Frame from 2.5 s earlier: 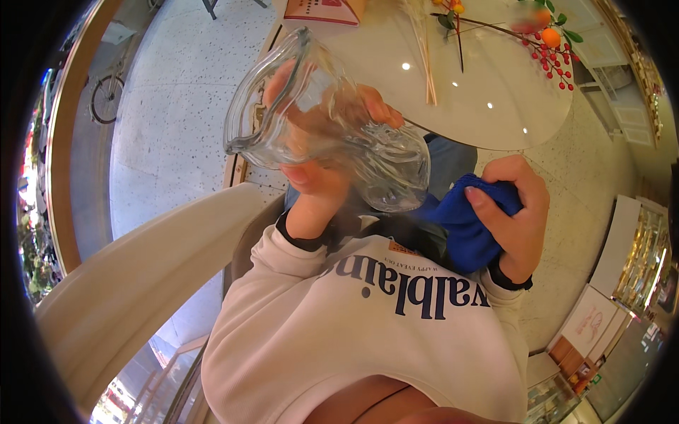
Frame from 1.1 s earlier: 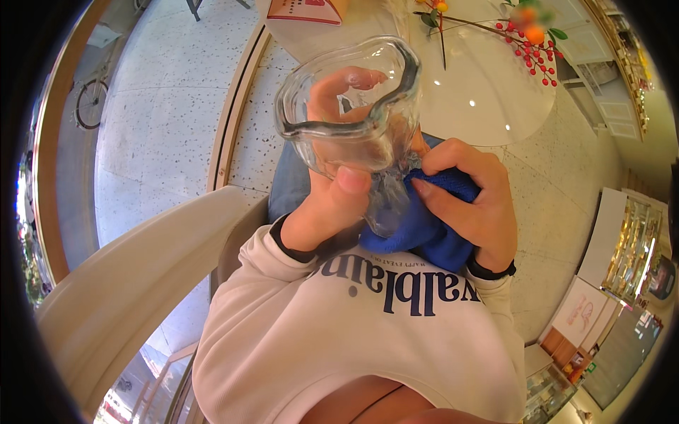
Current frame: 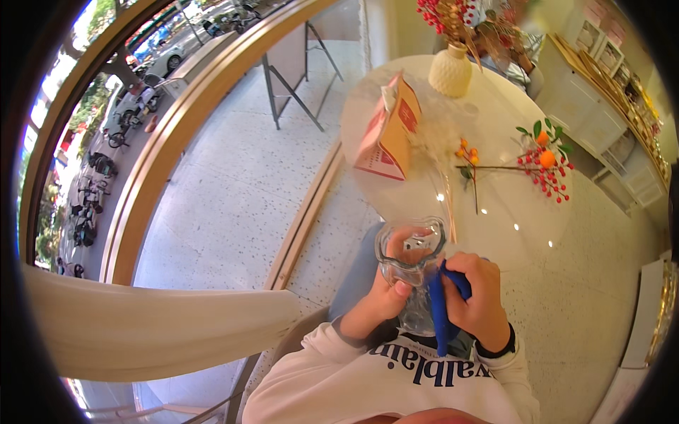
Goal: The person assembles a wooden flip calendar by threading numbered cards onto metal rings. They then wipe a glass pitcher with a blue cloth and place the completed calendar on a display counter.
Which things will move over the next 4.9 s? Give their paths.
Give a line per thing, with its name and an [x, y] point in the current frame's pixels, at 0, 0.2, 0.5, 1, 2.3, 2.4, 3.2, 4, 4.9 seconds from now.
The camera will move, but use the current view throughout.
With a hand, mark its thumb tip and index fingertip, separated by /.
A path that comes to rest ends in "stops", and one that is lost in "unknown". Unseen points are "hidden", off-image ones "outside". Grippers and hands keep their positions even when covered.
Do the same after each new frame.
clear glass pitcher: [414, 273] [412, 284] [419, 284] [422, 277] [393, 262] [391, 263] [396, 264] [394, 264] [418, 281]
blue cloth: [446, 302] [444, 325] [443, 330] [444, 325] [430, 310] [430, 311] [430, 292] [422, 315] [453, 340]
left hand: [409, 291]/[423, 230] [407, 304]/[424, 241] [413, 305]/[433, 245] [411, 290]/[437, 237] [384, 281]/[402, 222] [383, 281]/[402, 222] [374, 269]/[400, 219] [371, 270]/[402, 219] [396, 278]/[418, 226]
right hand: [441, 275]/[449, 267] [435, 295]/[444, 280] [436, 302]/[447, 283] [438, 299]/[452, 287] [422, 310]/[428, 282] [423, 310]/[427, 283] [439, 263]/[440, 246] [439, 297]/[431, 287] [459, 317]/[431, 290]

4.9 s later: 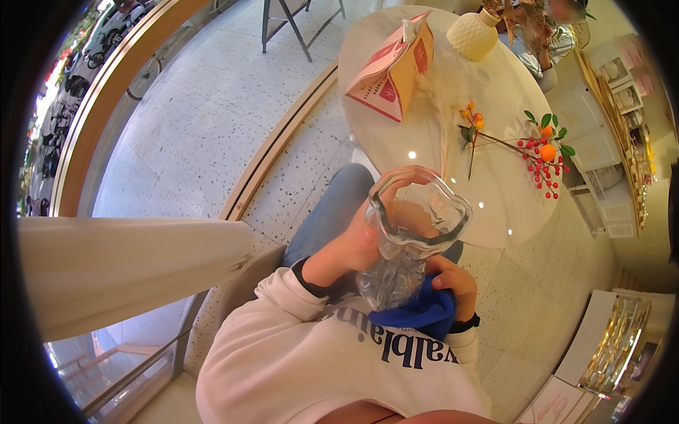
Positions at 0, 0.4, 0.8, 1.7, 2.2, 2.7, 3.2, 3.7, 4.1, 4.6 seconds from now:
clear glass pitcher: [407, 238] [419, 217] [394, 202] [407, 211] [389, 207] [417, 236] [418, 238] [349, 204] [337, 223] [356, 216]
blue cloth: [422, 310] [425, 302] [422, 296] [446, 230] [457, 253] [482, 264] [478, 260] [401, 282] [388, 251] [408, 268]
left hand: [389, 231]/[414, 173] [431, 228]/[405, 137] [398, 187]/[382, 135] [422, 217]/[402, 148] [398, 200]/[397, 148] [419, 244]/[442, 189] [418, 256]/[439, 190] [371, 240]/[362, 141] [358, 261]/[328, 154] [366, 249]/[360, 155]
right hand: [434, 286]/[405, 249] [443, 278]/[404, 232] [448, 267]/[422, 221] [439, 213]/[464, 189] [501, 230]/[503, 219] [537, 261]/[536, 249] [528, 254]/[533, 241] [454, 262]/[432, 227] [395, 251]/[403, 229] [411, 272]/[400, 255]

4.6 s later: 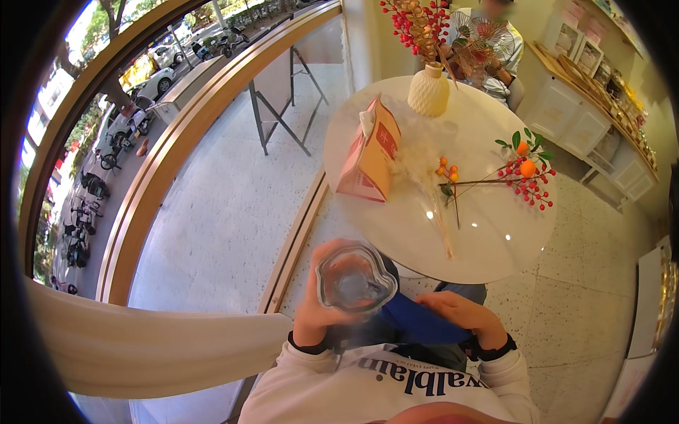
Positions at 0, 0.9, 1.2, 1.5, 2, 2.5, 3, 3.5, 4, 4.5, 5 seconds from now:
clear glass pitcher: [355, 288] [368, 277] [394, 281] [387, 280] [415, 282] [408, 290] [354, 334] [455, 390] [466, 421] outside [483, 423]
blue cloth: [418, 320] [414, 309] [411, 298] [415, 292] [421, 280] [446, 294] [396, 350] [480, 387] [481, 423] outside outside
left hand: [371, 312]/[346, 243] [389, 288]/[355, 233] [413, 299]/[383, 243] [413, 298]/[375, 242] [431, 300]/[395, 240] [433, 320]/[398, 245] [350, 370]/[354, 283] outside/[458, 381] outside/[493, 394] outside/[497, 395] outside/[504, 394]
right hand: [420, 322]/[409, 311] [401, 317]/[391, 300] [392, 308]/[386, 291] [398, 304]/[395, 287] [412, 293]/[404, 280] [411, 301]/[407, 271] [382, 355]/[372, 337] [471, 385]/[477, 363] outside outside/[478, 414] [479, 423]/[487, 415]

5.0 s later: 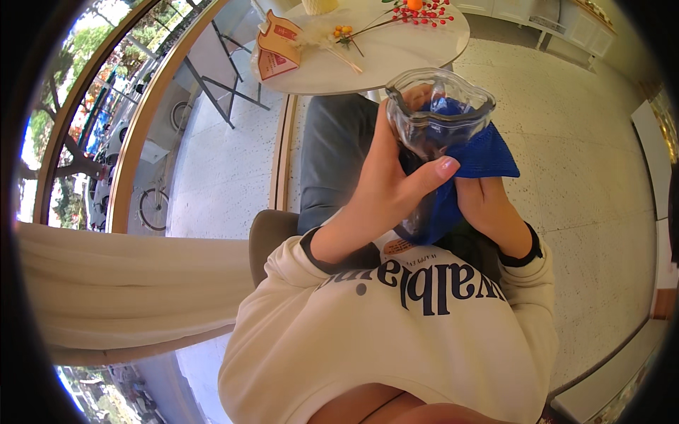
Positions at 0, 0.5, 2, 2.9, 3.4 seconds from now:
clear glass pitcher: [433, 146] [485, 122] [475, 110] [442, 133] [428, 145]
blue cloth: [469, 164] [447, 127] [445, 128] [457, 180] [444, 188]
left hand: [458, 165]/[416, 87] [460, 215]/[435, 107] [445, 200]/[418, 110] [467, 182]/[397, 79] [457, 203]/[379, 87]
right hand: [442, 165]/[435, 140] [511, 115]/[492, 103] [528, 108]/[485, 95] [478, 149]/[462, 126] [460, 172]/[449, 135]

